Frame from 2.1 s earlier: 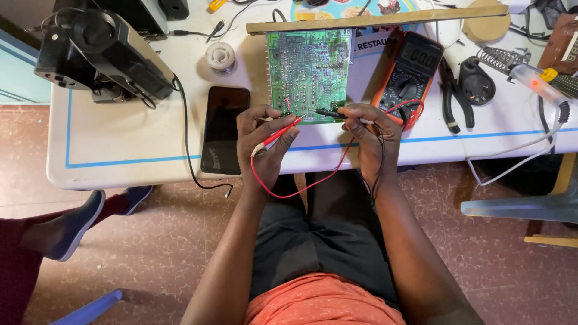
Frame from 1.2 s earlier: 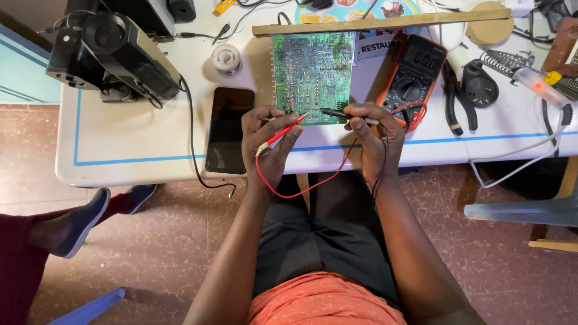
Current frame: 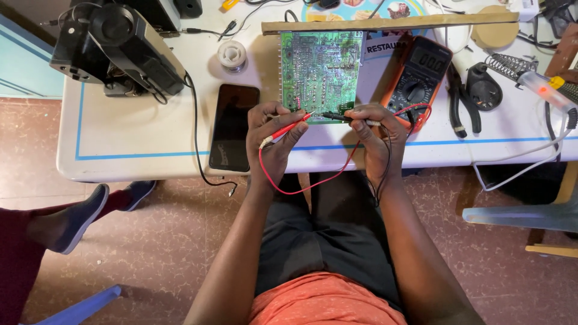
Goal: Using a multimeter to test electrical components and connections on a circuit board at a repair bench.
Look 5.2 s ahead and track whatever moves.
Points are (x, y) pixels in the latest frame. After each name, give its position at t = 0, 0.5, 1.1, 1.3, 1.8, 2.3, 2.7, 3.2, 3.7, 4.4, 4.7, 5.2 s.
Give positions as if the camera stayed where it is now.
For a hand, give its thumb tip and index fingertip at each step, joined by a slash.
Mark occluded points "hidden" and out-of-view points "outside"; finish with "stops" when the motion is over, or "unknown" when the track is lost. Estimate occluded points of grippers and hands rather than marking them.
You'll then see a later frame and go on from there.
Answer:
black multimeter probe: (347, 119) (346, 119) (348, 118) (349, 118) (346, 119) (345, 120) (344, 119) (345, 123) (347, 125) (350, 126) (351, 128) (364, 122)
right hand: (355, 118)/(355, 116) (354, 119)/(355, 115) (356, 119)/(356, 114) (357, 117)/(357, 112) (350, 121)/(352, 115) (350, 121)/(350, 116) (349, 122)/(351, 116) (346, 124)/(350, 118) (348, 125)/(350, 116) (355, 121)/(349, 115) (359, 119)/(352, 118) (378, 111)/(365, 109)

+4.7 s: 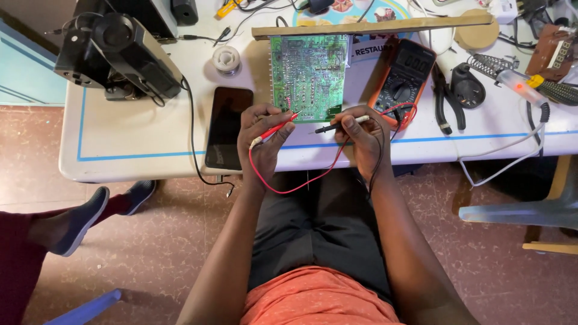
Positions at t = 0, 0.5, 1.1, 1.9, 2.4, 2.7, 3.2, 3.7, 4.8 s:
red multimeter probe: (275, 129) (272, 131) (280, 134) (277, 134) (263, 151) (319, 245) hidden hidden (239, 110)
black multimeter probe: (340, 125) (351, 119) (359, 120) (355, 115) (365, 119) (369, 119) (397, 151) (395, 149) (370, 136)
left hand: (296, 125)/(289, 111) (294, 126)/(288, 114) (301, 129)/(297, 118) (298, 130)/(296, 119) (285, 137)/(283, 134) (352, 260)/(388, 283) (353, 200)/(390, 220) (336, 166)/(370, 174) (248, 102)/(246, 86)
right hand: (347, 115)/(340, 115) (364, 107)/(352, 107) (347, 115)/(350, 109) (350, 108)/(351, 107) (364, 108)/(353, 112) (375, 106)/(363, 110) (402, 121)/(390, 129) (395, 122)/(383, 132) (374, 125)/(359, 127)

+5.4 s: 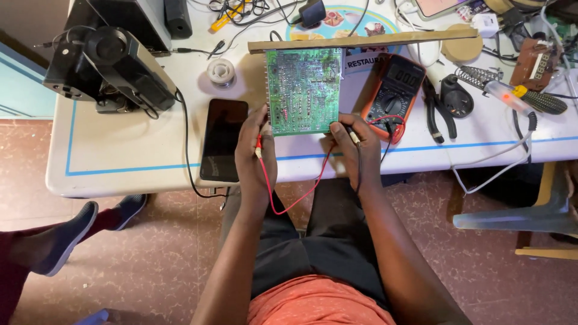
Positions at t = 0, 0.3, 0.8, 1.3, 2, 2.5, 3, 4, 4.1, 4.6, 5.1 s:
red multimeter probe: (259, 142) (253, 150) (245, 152) (269, 123) stops
black multimeter probe: (350, 132) (363, 133) (365, 132) (366, 131) (372, 134) (337, 99) (329, 118) (326, 119) (327, 119) (328, 115) (331, 115)
left hand: (267, 132)/(264, 107) (262, 131)/(266, 112) (260, 127)/(265, 122) (282, 106)/(279, 105) stops
right hand: (335, 124)/(333, 119) (350, 122)/(345, 116) (347, 127)/(347, 117) (349, 130)/(348, 118) (361, 124)/(356, 114) (316, 93)/(312, 83) (314, 105)/(314, 104) (313, 105)/(313, 104) (313, 105)/(313, 106) (316, 102)/(313, 101) (319, 101)/(314, 102)

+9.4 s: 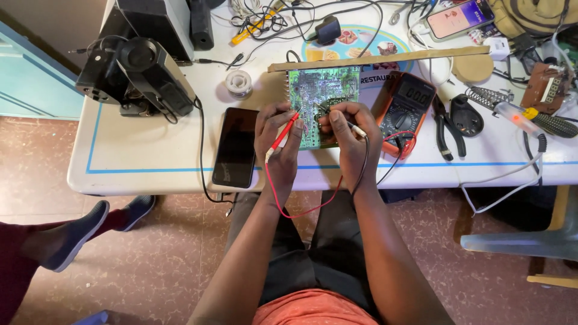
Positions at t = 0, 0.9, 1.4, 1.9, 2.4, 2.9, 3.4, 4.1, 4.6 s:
red multimeter probe: (284, 133) (284, 135) (285, 135) (284, 134) (284, 135) (284, 134) (282, 134) (285, 144) (283, 148)
black multimeter probe: (346, 123) (345, 125) (345, 125) (354, 128) (362, 136) (377, 144) (366, 148) stops
left hand: (299, 119)/(294, 114) (300, 119)/(295, 115) (301, 121)/(295, 116) (300, 121)/(296, 115) (299, 122)/(295, 116) (299, 121)/(295, 117) (297, 122)/(292, 115) (312, 132)/(287, 115) (306, 135)/(287, 114)
right hand: (334, 110)/(330, 110) (333, 110)/(329, 111) (332, 111)/(329, 112) (342, 117)/(339, 113) (346, 126)/(348, 124) (363, 134)/(362, 133) (352, 136)/(350, 130) (351, 134)/(346, 134) (351, 135)/(346, 133)

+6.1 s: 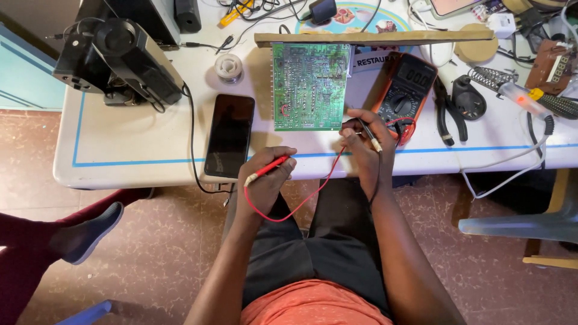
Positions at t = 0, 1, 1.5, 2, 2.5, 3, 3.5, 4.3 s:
red multimeter probe: (270, 167) (287, 141) stops
black multimeter probe: (368, 132) (365, 134) (349, 128) (343, 129) (343, 126) (343, 123) (342, 127) (342, 128)
left hand: (292, 159)/(290, 149) (306, 129)/(298, 123) (307, 131)/(300, 124) (307, 131)/(299, 122) (309, 133)/(303, 125) (308, 133)/(302, 125) (305, 132)/(300, 123) (304, 130)/(298, 122)
right hand: (345, 128)/(350, 113) (359, 133)/(358, 123) (341, 124)/(341, 120) (332, 127)/(336, 122) (333, 122)/(335, 115) (337, 119)/(337, 113) (335, 122)/(334, 118) (333, 131)/(336, 123)

